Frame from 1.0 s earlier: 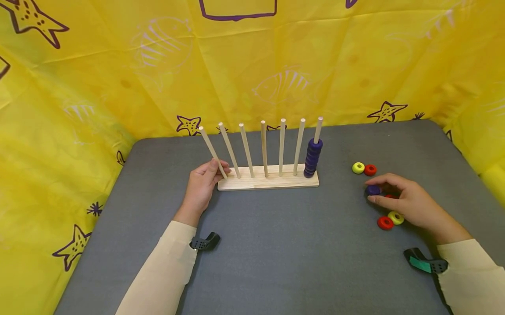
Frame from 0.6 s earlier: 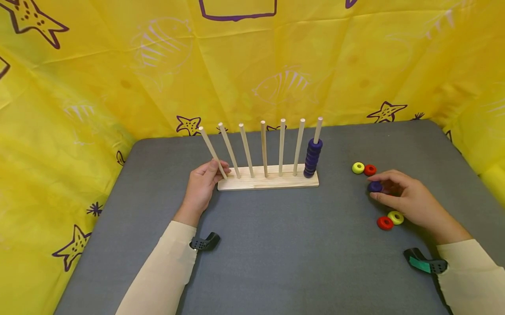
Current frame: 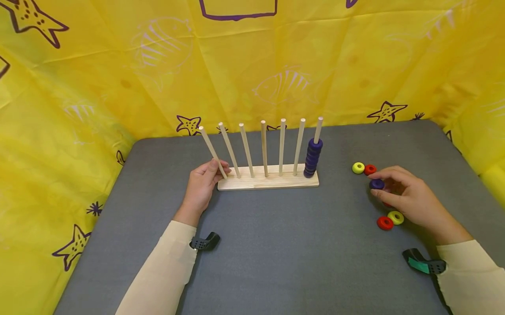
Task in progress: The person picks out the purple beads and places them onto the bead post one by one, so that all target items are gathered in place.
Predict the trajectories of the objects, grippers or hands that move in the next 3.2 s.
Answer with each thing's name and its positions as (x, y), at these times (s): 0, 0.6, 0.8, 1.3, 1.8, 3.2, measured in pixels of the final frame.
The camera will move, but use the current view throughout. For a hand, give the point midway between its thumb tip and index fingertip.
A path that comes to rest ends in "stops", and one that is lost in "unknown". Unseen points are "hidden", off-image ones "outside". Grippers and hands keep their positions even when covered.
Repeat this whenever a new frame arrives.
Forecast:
purple bead: (377, 184) (370, 183) (368, 183) (357, 175) (346, 160) (322, 116)
right hand: (372, 187) (365, 187) (363, 187) (351, 180) (341, 164) (314, 117)

